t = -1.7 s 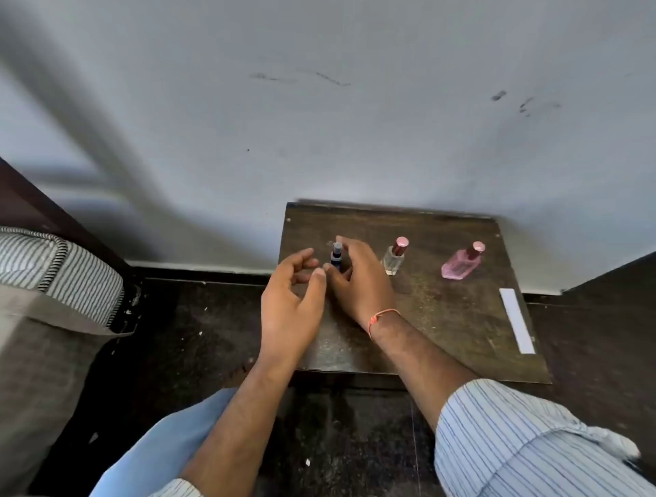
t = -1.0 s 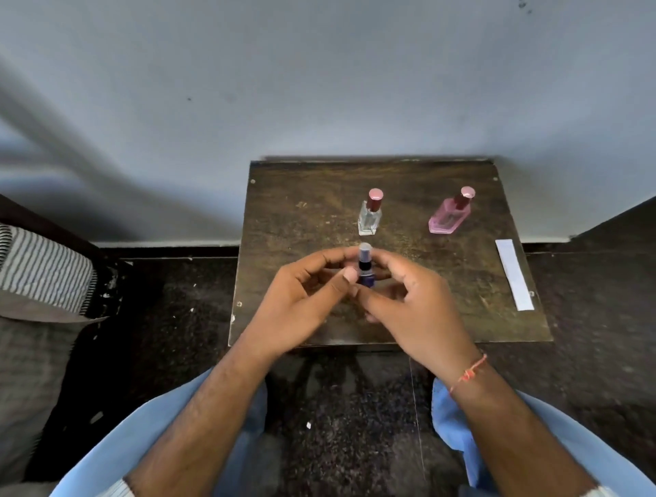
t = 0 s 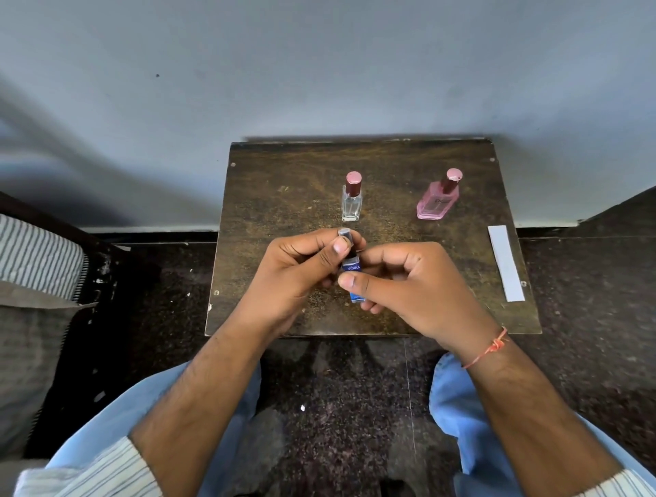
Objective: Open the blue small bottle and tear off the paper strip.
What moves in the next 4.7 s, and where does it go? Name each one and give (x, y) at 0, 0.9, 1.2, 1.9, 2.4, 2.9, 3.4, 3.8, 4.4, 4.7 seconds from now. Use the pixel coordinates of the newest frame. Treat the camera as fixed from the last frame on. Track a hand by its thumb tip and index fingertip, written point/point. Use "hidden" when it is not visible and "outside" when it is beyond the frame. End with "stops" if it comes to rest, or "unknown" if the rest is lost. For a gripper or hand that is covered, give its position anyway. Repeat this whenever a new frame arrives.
small clear plastic cap: (344, 235) (346, 239) (320, 214) (291, 206) stops
pad of white paper strips: (505, 263) (505, 263) (505, 263) (505, 263) (505, 263) (505, 263) (506, 263) (514, 243) (375, 226) (352, 224)
left hand: (341, 240)/(356, 240) (340, 247)/(357, 247) (320, 225)/(331, 223) (294, 212)/(291, 203) (294, 215)/(289, 203) (298, 222)/(287, 191) (331, 227)/(338, 227) (322, 218)/(334, 219) (348, 238)/(357, 224) (335, 243)/(344, 220)
right hand: (348, 278)/(345, 269) (351, 283)/(348, 277) (341, 287)/(348, 276) (349, 281)/(357, 260) (357, 287)/(360, 267) (386, 280)/(388, 250) (504, 273)/(531, 250) (514, 260)/(521, 246) (392, 251)/(386, 221) (370, 247)/(366, 215)

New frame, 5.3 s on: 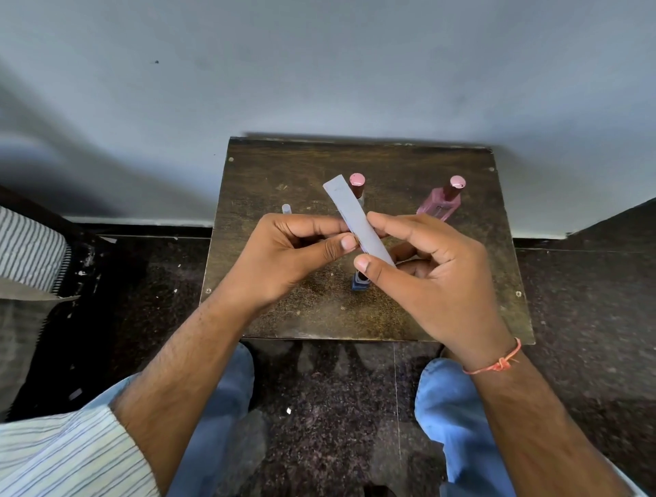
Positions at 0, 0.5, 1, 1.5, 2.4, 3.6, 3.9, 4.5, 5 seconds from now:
pad of white paper strips: (358, 222) (362, 225) (358, 224) (357, 223) (355, 230) (346, 227) (342, 228) (331, 235) (327, 231)
single white paper strip: hidden hidden hidden hidden hidden (359, 230) (352, 222) (343, 229) (341, 231)
left hand: (345, 242)/(356, 219) (348, 243)/(356, 217) (349, 243)/(354, 222) (345, 242)/(354, 224) (346, 242)/(356, 221) (341, 239)/(343, 226) (331, 236)/(336, 227) (331, 227)/(351, 210) (334, 221)/(346, 205)
right hand: (365, 261)/(374, 215) (373, 257)/(378, 218) (370, 257)/(375, 219) (370, 258)/(375, 220) (388, 245)/(387, 221) (378, 250)/(381, 224) (388, 241)/(381, 225) (373, 248)/(370, 230) (359, 262)/(371, 226)

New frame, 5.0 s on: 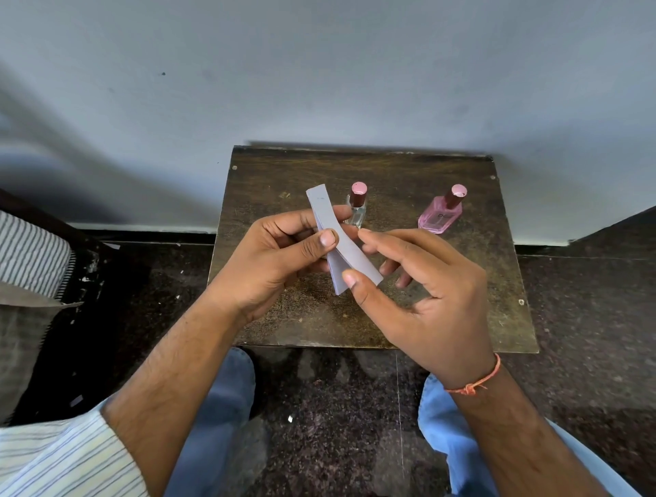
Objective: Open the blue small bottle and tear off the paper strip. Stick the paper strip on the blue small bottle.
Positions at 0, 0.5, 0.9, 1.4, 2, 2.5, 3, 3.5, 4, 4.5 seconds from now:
pad of white paper strips: (329, 240) (335, 242) (328, 242) (327, 245) (312, 214) (306, 237) (313, 239) (334, 242) (457, 258) (496, 275)
single white paper strip: (342, 240) (347, 241) (341, 242) (338, 236) (348, 242) (389, 226) (342, 254) (366, 261) (322, 249) (329, 258)
left hand: (336, 230)/(347, 214) (335, 243)/(349, 230) (333, 235)/(344, 222) (339, 259)/(351, 222) (302, 215)/(316, 225) (306, 203)/(331, 217) (310, 206)/(345, 212) (325, 220)/(360, 224) (320, 235)/(323, 209) (326, 251)/(330, 207)
right hand: (360, 270)/(372, 235) (378, 259)/(379, 241) (374, 259)/(380, 243) (382, 256)/(381, 250) (380, 255)/(379, 254) (415, 242)/(416, 239) (356, 270)/(361, 262) (343, 255)/(344, 249) (464, 257)/(460, 252) (495, 269)/(499, 270)

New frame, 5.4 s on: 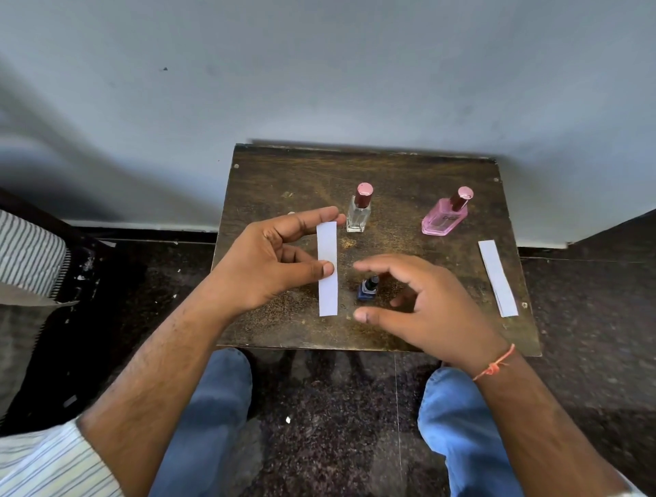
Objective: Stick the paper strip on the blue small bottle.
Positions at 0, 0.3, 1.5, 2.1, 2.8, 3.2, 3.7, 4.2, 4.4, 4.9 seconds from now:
small blue spray bottle: (367, 290) (370, 283) (406, 280) (419, 267) (418, 267) (419, 269) (414, 271) (409, 267) (410, 271) (389, 277)
single white paper strip: (327, 268) (327, 266) (340, 270) (365, 289) (359, 286) (360, 286) (359, 287) (356, 286) (343, 275) (330, 253)
left hand: (328, 272)/(336, 214) (326, 271)/(334, 213) (338, 262)/(335, 196) (368, 280)/(351, 204) (365, 279)/(348, 204) (369, 280)/(349, 206) (364, 281)/(349, 206) (362, 281)/(346, 208) (347, 267)/(330, 204) (332, 249)/(312, 195)
right hand: (360, 311)/(356, 265) (368, 285)/(363, 267) (411, 232)/(369, 258) (402, 245)/(399, 216) (401, 249)/(400, 221) (403, 251)/(401, 224) (398, 254)/(398, 226) (390, 249)/(387, 236) (370, 255)/(379, 258) (348, 275)/(353, 269)

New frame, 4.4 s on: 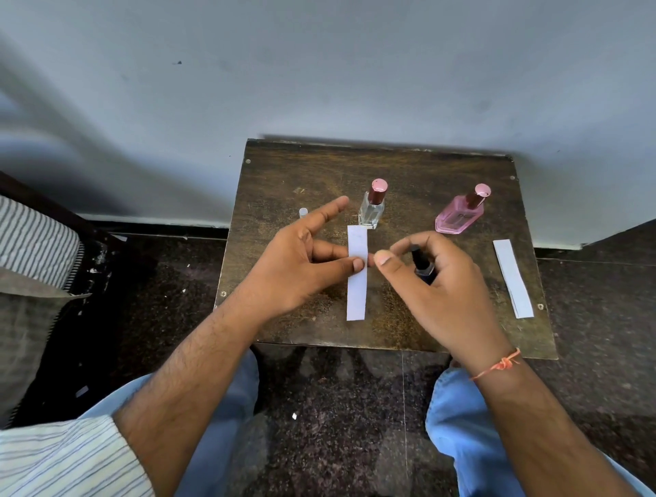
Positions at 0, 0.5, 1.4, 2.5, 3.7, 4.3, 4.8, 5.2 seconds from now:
small blue spray bottle: (425, 270) (402, 275) (368, 265) (339, 257) (388, 259) (400, 252) (402, 255) (402, 257)
small clear plastic cap: (303, 212) (303, 212) (303, 212) (290, 203) (300, 207) (343, 219) (369, 235) (368, 242)
single white paper strip: (357, 273) (343, 250) (327, 262) (297, 251) (300, 265) stops
left hand: (360, 265)/(343, 200) (345, 246)/(325, 191) (292, 220)/(280, 187) (295, 211)/(299, 201) (302, 214)/(306, 203) (341, 233)/(345, 223) (360, 250)/(366, 228) (358, 254)/(366, 232)
right hand: (385, 253)/(393, 255) (361, 272)/(365, 266) (331, 267)/(343, 258) (306, 256)/(325, 257) (366, 261)/(375, 242) (381, 258)/(387, 231) (382, 265)/(392, 236) (386, 266)/(391, 236)

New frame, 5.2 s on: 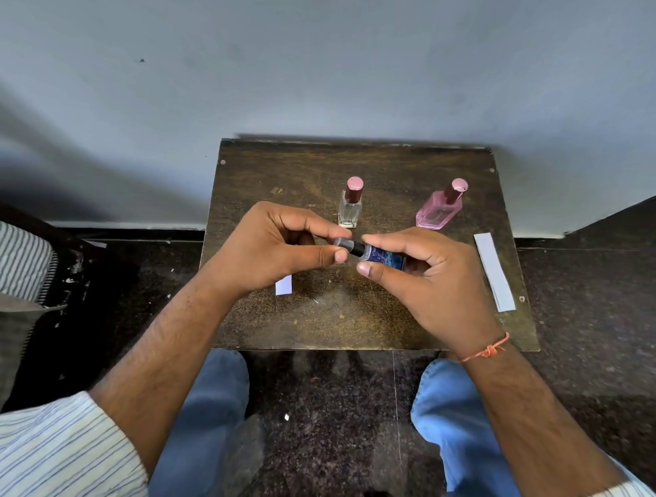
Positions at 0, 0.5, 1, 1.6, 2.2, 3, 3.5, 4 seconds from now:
small blue spray bottle: (380, 256) (369, 254) (328, 233) (273, 207) (273, 211) stops
small clear plastic cap: (343, 243) (339, 236) (313, 207) (263, 178) (272, 190) (272, 186) (277, 192) (275, 194)
single white paper strip: (284, 284) (284, 284) (284, 284) (284, 284) (284, 284) (284, 284) (284, 284) (269, 259)
left hand: (335, 255)/(343, 232) (335, 254)/(342, 231) (322, 249)/(322, 224) (269, 210)/(273, 190) (272, 215)/(276, 190) (277, 224)/(275, 190) (278, 219)/(279, 195) (276, 220)/(278, 196)
right hand: (365, 266)/(369, 235) (354, 267)/(362, 234) (329, 254)/(338, 220) (301, 250)/(289, 204) (297, 252)/(287, 203) (297, 254)/(293, 207) (306, 260)/(300, 228) (302, 266)/(296, 243)

